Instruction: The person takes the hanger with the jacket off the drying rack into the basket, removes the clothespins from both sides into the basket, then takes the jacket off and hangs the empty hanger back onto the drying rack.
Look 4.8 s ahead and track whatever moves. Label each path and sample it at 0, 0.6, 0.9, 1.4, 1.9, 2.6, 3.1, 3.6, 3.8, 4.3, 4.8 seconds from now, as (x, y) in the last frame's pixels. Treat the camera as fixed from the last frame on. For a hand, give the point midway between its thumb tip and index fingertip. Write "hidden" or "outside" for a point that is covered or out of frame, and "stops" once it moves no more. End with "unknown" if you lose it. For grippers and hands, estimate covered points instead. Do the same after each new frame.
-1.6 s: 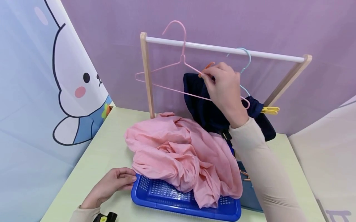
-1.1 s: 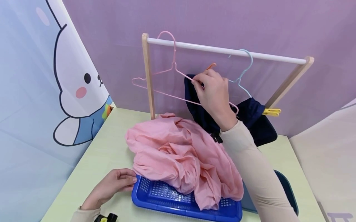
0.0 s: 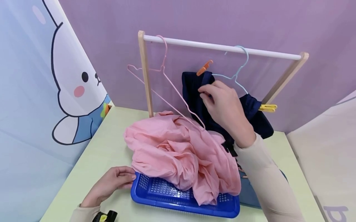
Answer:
pink garment: (181, 154) (181, 154) (181, 154) (182, 152) (178, 151) (174, 151) (174, 153) (171, 157) (169, 160) (173, 158) (177, 158)
right hand: (199, 93) (222, 141) (226, 150) (218, 156) (202, 164) (197, 173) (177, 143) (141, 128) (123, 131) (130, 137) (164, 142)

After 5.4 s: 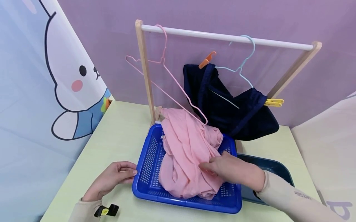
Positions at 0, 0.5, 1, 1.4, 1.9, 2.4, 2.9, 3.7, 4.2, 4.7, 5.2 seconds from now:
pink garment: (189, 155) (189, 155) (188, 155) (188, 157) (189, 159) (189, 160) (188, 162) (189, 160) (190, 159) (189, 164) (189, 164)

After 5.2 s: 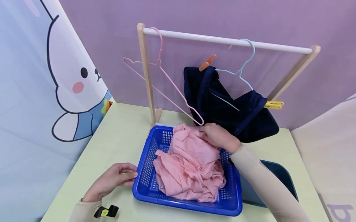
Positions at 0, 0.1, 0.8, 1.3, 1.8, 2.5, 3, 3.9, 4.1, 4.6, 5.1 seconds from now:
pink garment: (189, 165) (189, 165) (189, 165) (184, 167) (183, 167) (182, 169) (188, 171) (184, 173) (186, 172) (189, 173) (189, 173)
right hand: (198, 133) (199, 134) (199, 135) (193, 171) (192, 194) (191, 190) (191, 149) (193, 173) (192, 169) (201, 157) (213, 156)

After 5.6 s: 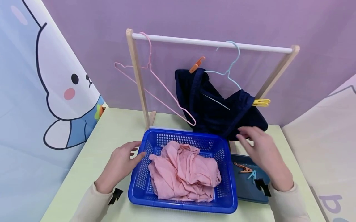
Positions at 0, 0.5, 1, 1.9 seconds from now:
navy jacket: (219, 113) (219, 112) (221, 111) (230, 116)
light blue wire hanger: (228, 73) (228, 73) (230, 71) (250, 82)
yellow clothespin: (261, 102) (261, 102) (261, 102) (299, 113)
orange clothespin: (197, 65) (197, 65) (197, 65) (205, 73)
left hand: (142, 148) (153, 134) (156, 127) (173, 88)
right hand: (237, 134) (258, 114) (265, 112) (294, 123)

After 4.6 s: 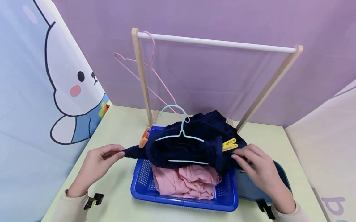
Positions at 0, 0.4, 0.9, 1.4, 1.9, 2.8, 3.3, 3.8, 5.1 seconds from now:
navy jacket: (194, 143) (192, 149) (192, 151) (193, 151) (193, 151) (192, 150) (193, 150) (193, 150) (204, 136)
light blue wire hanger: (182, 133) (181, 154) (186, 159) (187, 156) stops
yellow clothespin: (230, 145) (227, 167) (226, 174) (226, 172) (225, 172) (251, 161) (257, 166) (255, 170) hidden
orange clothespin: (145, 138) (144, 157) (149, 159) (150, 156) stops
left hand: (123, 153) (120, 169) (124, 170) (127, 168) unknown
right hand: (234, 157) (229, 179) (227, 186) (230, 176) (232, 172) (258, 163) (260, 166) (257, 169) (159, 152)

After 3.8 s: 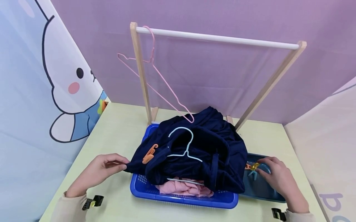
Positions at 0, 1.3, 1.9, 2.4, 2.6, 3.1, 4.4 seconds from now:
navy jacket: (192, 148) (204, 134) (199, 142) (199, 142) (199, 142) (200, 142) (193, 147)
yellow clothespin: (254, 167) hidden (246, 174) stops
orange clothespin: (150, 154) (150, 154) (148, 155) (148, 157) (147, 157) (148, 153) (251, 145)
right hand: (257, 167) (159, 151) (151, 150) (150, 151) (149, 151) (151, 151) (256, 149)

